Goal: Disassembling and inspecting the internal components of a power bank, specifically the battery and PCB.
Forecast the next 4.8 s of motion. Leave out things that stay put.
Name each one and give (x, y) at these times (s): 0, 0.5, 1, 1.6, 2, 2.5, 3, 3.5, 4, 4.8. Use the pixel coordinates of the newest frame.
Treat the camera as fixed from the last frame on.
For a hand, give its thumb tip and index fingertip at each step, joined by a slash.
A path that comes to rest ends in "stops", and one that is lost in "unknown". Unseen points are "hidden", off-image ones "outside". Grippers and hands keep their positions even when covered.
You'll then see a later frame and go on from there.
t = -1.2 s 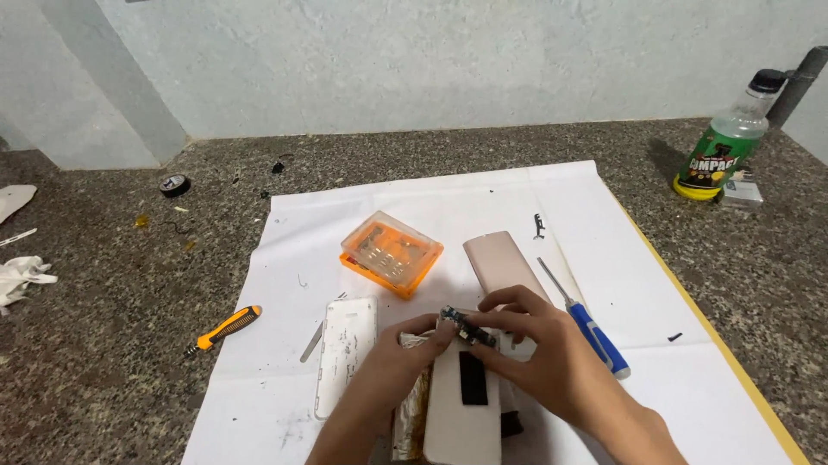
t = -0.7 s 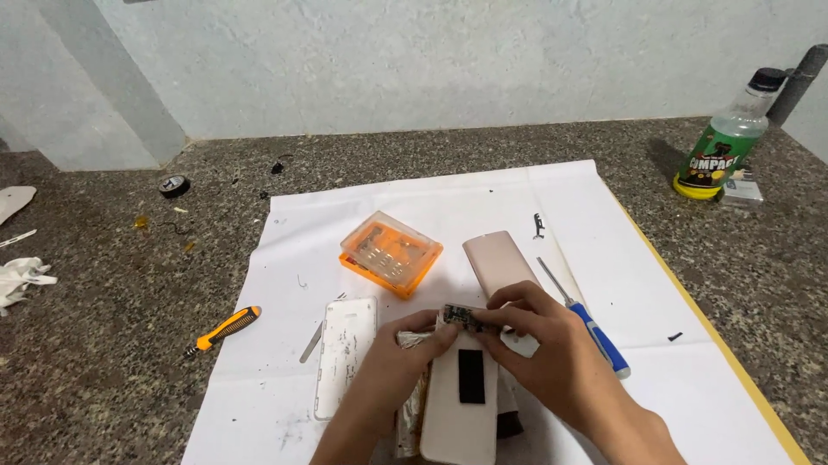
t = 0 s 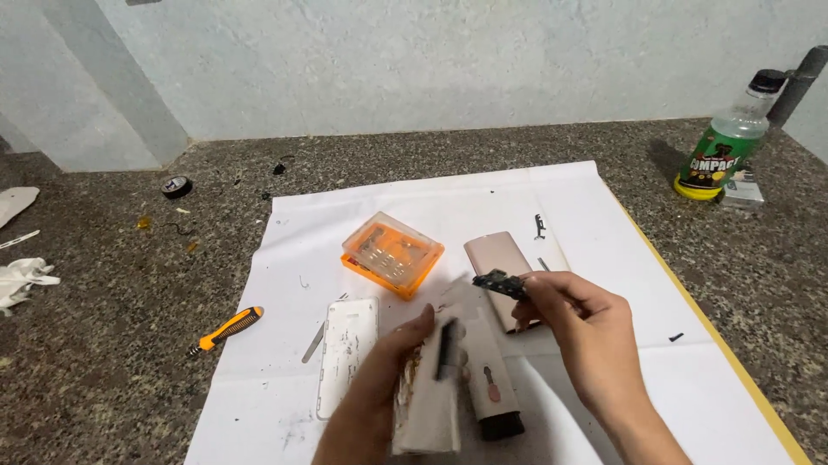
small blue circuit board: (501, 284) (477, 300) (474, 303) (506, 276) (485, 292) (465, 306) (465, 312) (471, 316) (472, 318) (484, 304)
pale power bank frame with black pad and foil battery: (427, 381) (447, 380) (469, 379) (465, 371) (464, 379) (466, 375) (467, 379) (468, 382) (465, 387) (475, 369)
right hand: (529, 283)/(516, 288) (509, 302)/(505, 294) (502, 315)/(499, 296) (523, 299)/(526, 275) (505, 310)/(505, 288) (490, 322)/(483, 295) (493, 316)/(488, 292) (494, 311)/(486, 307) (496, 308)/(489, 310) (499, 319)/(501, 310)

